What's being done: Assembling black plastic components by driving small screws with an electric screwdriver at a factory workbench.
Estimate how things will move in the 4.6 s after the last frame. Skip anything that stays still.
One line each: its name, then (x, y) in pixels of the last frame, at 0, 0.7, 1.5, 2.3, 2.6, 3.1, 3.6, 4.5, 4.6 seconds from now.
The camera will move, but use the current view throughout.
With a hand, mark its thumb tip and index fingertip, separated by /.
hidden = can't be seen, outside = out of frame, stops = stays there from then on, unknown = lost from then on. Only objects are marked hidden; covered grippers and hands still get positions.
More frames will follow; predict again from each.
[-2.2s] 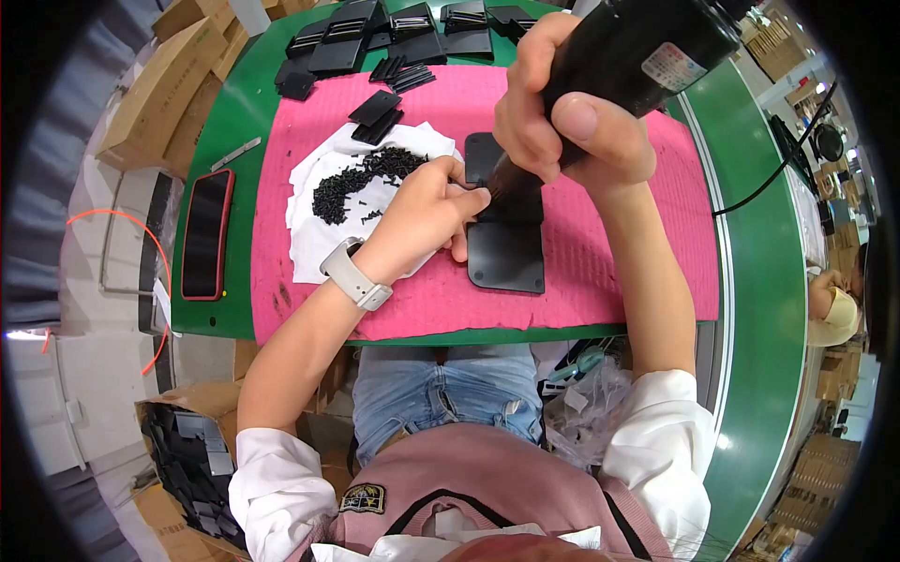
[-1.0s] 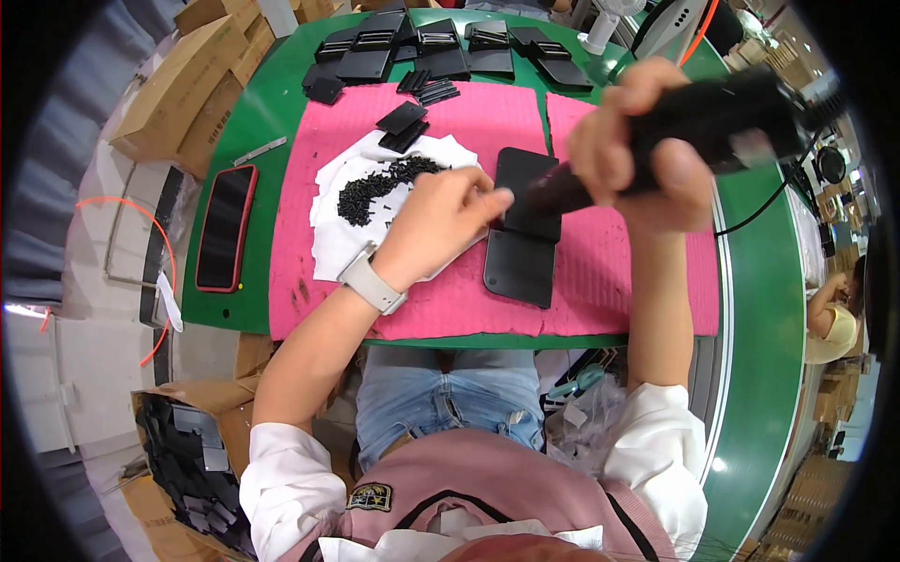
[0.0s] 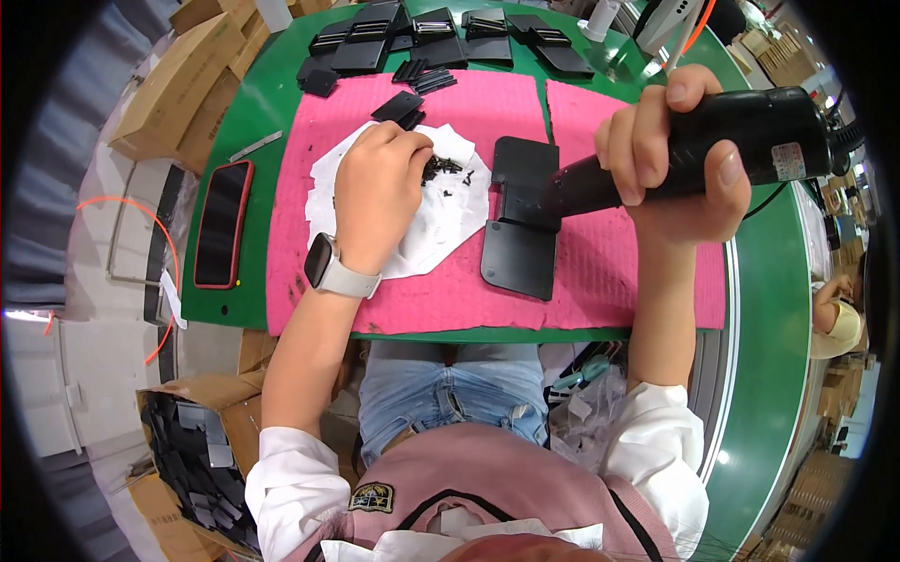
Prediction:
black electric screwdriver: (689, 152) (681, 159) (691, 124) (682, 99) (694, 114) (659, 153) (667, 178) stops
black hinged plastic stand: (522, 218) (522, 218) (529, 215) (528, 214) (530, 220) (532, 215) (470, 180) hidden hidden
small black screw: hidden (505, 207) (574, 203) hidden hidden hidden hidden hidden hidden
left hand: (430, 153)/(423, 148) (490, 216)/(490, 204) (509, 230)/(503, 174) (507, 222)/(504, 179) (525, 224)/(502, 174) (533, 221)/(506, 162) (492, 150)/(490, 138) (322, 535)/(331, 530) (337, 545)/(343, 540)
right hand: (722, 156)/(682, 98) (764, 168)/(701, 91) (691, 102)/(654, 75) (643, 105)/(617, 93) (664, 109)/(623, 60) (637, 138)/(673, 99) (509, 240)/(497, 201) (325, 555)/(290, 561) outside/(316, 552)

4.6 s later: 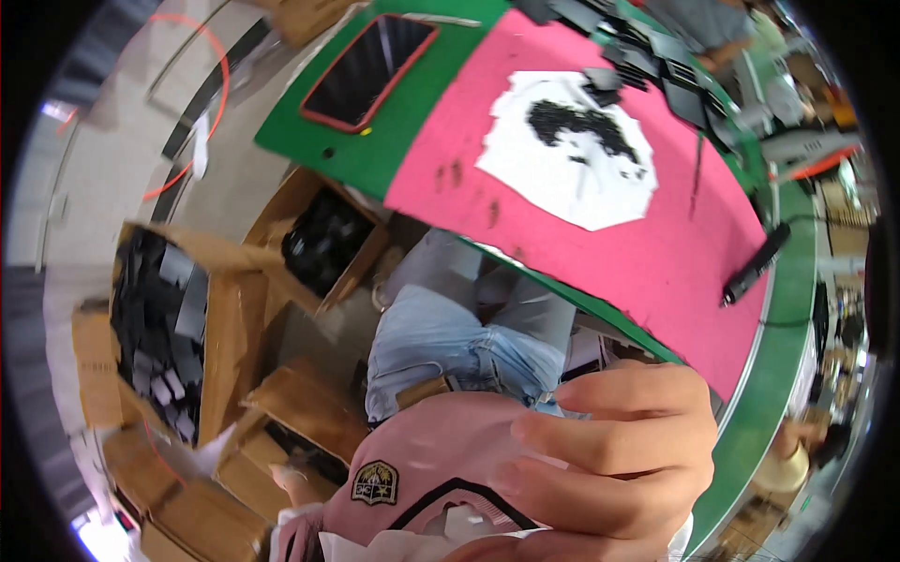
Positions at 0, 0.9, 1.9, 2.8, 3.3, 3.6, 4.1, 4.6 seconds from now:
black hinged plastic stand: hidden (711, 95) (516, 68) (539, 22) (559, 39) (562, 59) (567, 98) (574, 119)
small black cover plate: hidden hidden (615, 97) (691, 69) (652, 39) (636, 67) (605, 118) (596, 121)
left hand: (265, 449)/(273, 445) (317, 98)/(309, 87) (497, 42)/(513, 40) (590, 49)/(566, 51) (593, 32)/(572, 22) (621, 84)/(595, 85) (589, 109)/(579, 79) (587, 129)/(587, 90)
right hand: outside/(552, 527) (701, 102)/(726, 90) (642, 112)/(617, 76) (709, 57)/(711, 62) (679, 66)/(672, 41) (652, 98)/(652, 75) (622, 120)/(626, 96) (619, 126)/(623, 100)

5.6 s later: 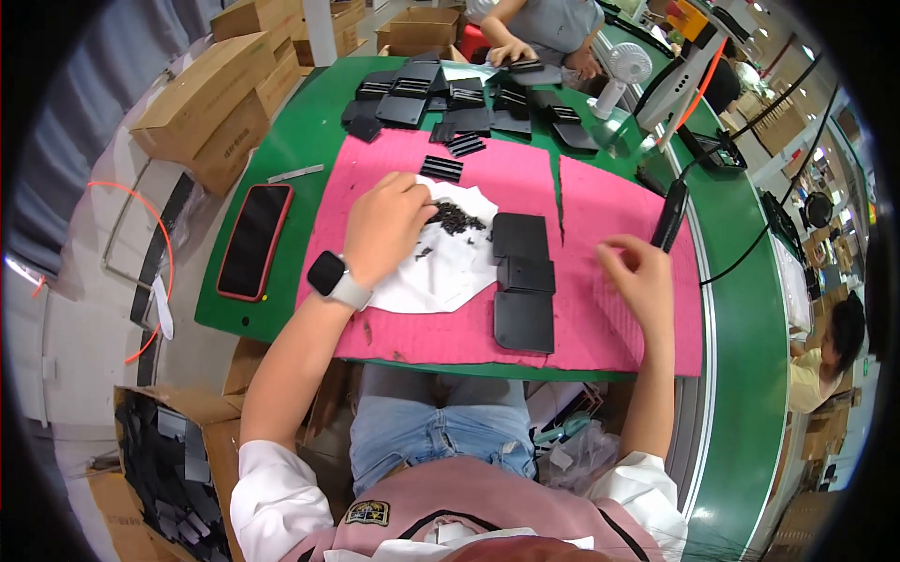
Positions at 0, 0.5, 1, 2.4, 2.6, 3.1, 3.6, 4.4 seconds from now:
black electric screwdriver: (669, 221) (653, 237) (698, 219) (657, 206) (661, 206) (662, 205) (668, 220) (645, 217)
left hand: (434, 211)/(426, 206) (440, 190)/(441, 195) (522, 252)/(530, 250) (507, 274)/(513, 267) (504, 276)/(513, 270) (508, 276)/(518, 275) (522, 263)/(528, 254) (514, 256)/(494, 235)
right hand: (601, 249)/(605, 251) (654, 200)/(663, 202) (778, 243)/(727, 142) (651, 191)/(622, 171) (632, 205)/(610, 183) (599, 205)/(599, 193) (736, 206)/(703, 174) (689, 205)/(643, 169)

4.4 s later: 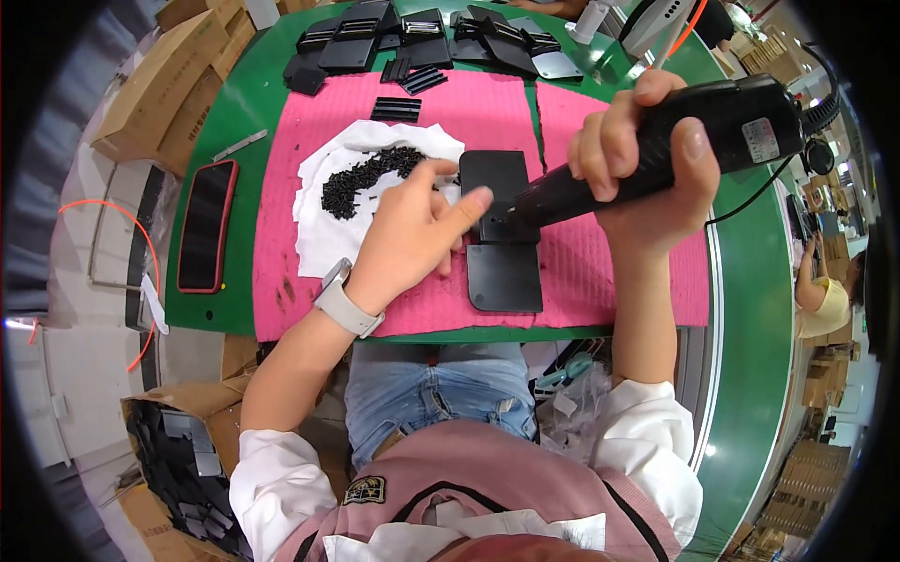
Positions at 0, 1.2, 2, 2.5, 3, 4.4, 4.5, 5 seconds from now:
black electric screwdriver: (658, 148) (577, 105) (649, 177) (656, 172) stops
black hinged plastic stand: (501, 232) (498, 238) (250, 332) hidden hidden hidden hidden hidden
small black cover plate: (509, 225) (507, 230) (239, 322) hidden hidden hidden hidden hidden
black hinged plastic stand: hidden hidden hidden (491, 41) (402, 36) (345, 147) (353, 152) (496, 190)
small black cover plate: (397, 110) (397, 110) (397, 110) (397, 110) (397, 110) (354, 128) (357, 140) (504, 178)
left hand: (484, 201)/(461, 178) (481, 223)/(461, 206) (243, 360)/(218, 296) outside (192, 349)/(205, 320) (329, 129)/(356, 117) (338, 132)/(363, 119) (381, 178)/(375, 161)
right hand: (704, 134)/(637, 85) (507, 136)/(507, 111) (651, 151)/(682, 146) (510, 54)/(509, 17) (473, 85)/(448, 39) (402, 148)/(400, 124) (399, 156)/(396, 133) (529, 199)/(530, 174)

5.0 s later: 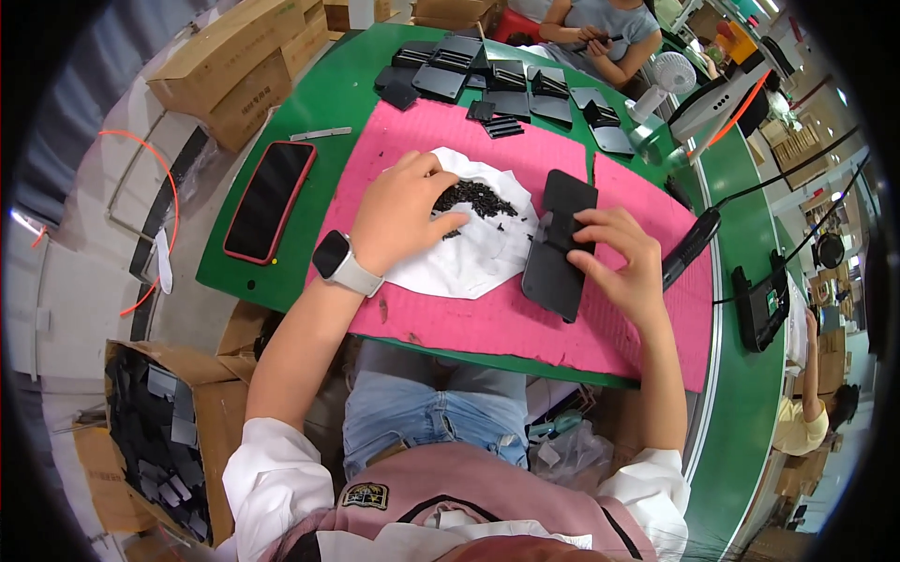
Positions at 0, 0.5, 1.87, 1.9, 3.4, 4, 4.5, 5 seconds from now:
black electric screwdriver: (689, 247) (676, 254) (736, 241) (732, 239) (710, 197) (714, 213) (717, 237) (716, 243)
black hinged plastic stand: (558, 243) (560, 262) (560, 262) (560, 262) (552, 266) (556, 265) stops
small black cover plate: (570, 235) (574, 260) (574, 260) (574, 260) (565, 262) (568, 262) (571, 260) (574, 259)
left hand: (455, 206)/(453, 190) (446, 182)/(440, 179) (533, 234)/(537, 233) (535, 238)/(539, 237) (543, 251)/(532, 239) (547, 247)/(533, 225) (560, 263)/(564, 260) (553, 251)/(555, 253)
right hand: (578, 256)/(585, 235) (692, 221)/(716, 228) (773, 226)/(750, 175) (773, 231)/(750, 183) (627, 167)/(620, 153) (692, 196)/(662, 164) (766, 245)/(741, 201) (786, 245)/(766, 204)

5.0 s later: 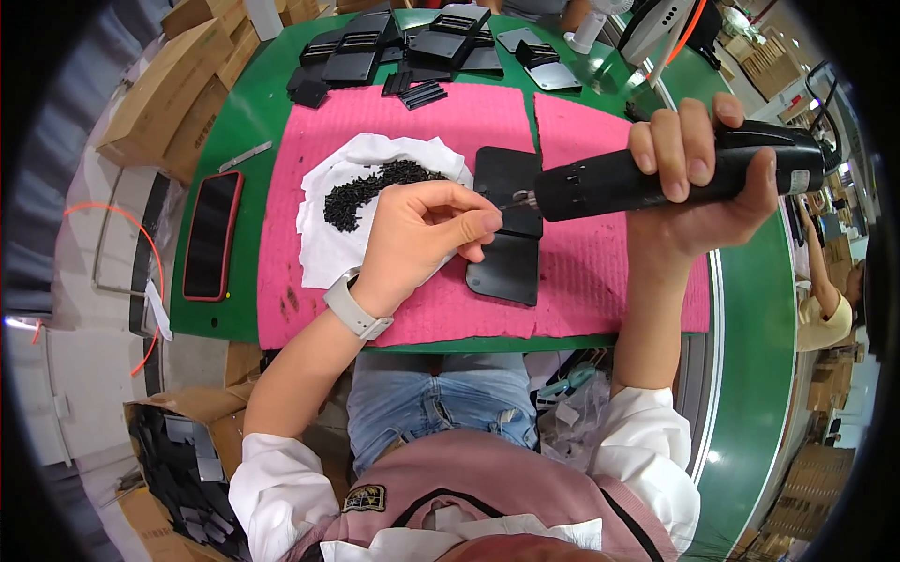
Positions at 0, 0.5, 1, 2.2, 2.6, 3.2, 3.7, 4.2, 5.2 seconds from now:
black electric screwdriver: (675, 171) (666, 173) (673, 159) (656, 128) (646, 137) (644, 147) stops
black hinged plastic stand: (505, 226) (505, 226) (507, 226) (507, 226) (481, 229) hidden hidden hidden hidden
small black cover plate: (519, 219) (515, 217) (512, 215) (518, 216) (494, 222) hidden hidden hidden hidden
black hinged plastic stand: hidden hidden hidden hidden hidden hidden (463, 29) (329, 155) (357, 157)
left hand: (491, 216)/(496, 217) (483, 208)/(494, 219) (526, 266)/(504, 195) (499, 232)/(505, 194) (473, 253)/(496, 213) outside (211, 482)/(205, 480) (298, 115)/(332, 100) (329, 136)/(344, 124)
right hand: (776, 159)/(739, 108) (750, 158)/(712, 107) (731, 126)/(677, 87) (574, 124)/(571, 113) (631, 92)/(624, 91) (542, 55)/(561, 21) (471, 45)/(468, 21) (405, 205)/(362, 165) (426, 111)/(427, 91)

